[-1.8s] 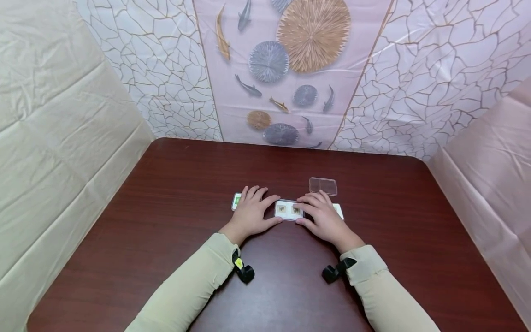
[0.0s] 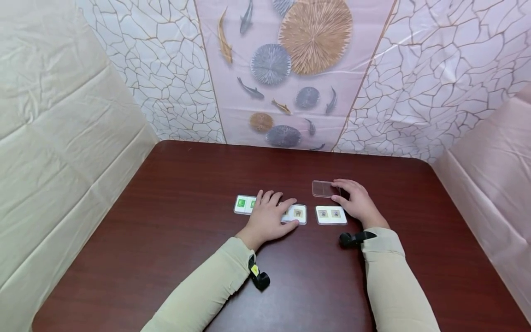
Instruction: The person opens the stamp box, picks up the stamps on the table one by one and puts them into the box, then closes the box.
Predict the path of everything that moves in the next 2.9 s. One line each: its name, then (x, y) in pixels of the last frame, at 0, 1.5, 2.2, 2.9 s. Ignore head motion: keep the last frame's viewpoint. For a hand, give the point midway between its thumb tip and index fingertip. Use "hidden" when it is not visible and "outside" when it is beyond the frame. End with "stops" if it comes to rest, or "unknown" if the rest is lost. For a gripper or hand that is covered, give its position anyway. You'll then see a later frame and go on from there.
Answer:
clear plastic box lid: (326, 189) (330, 215) stops
left hand: (301, 210) (324, 215) (312, 212) (265, 203)
right hand: (337, 190) (342, 219) stops

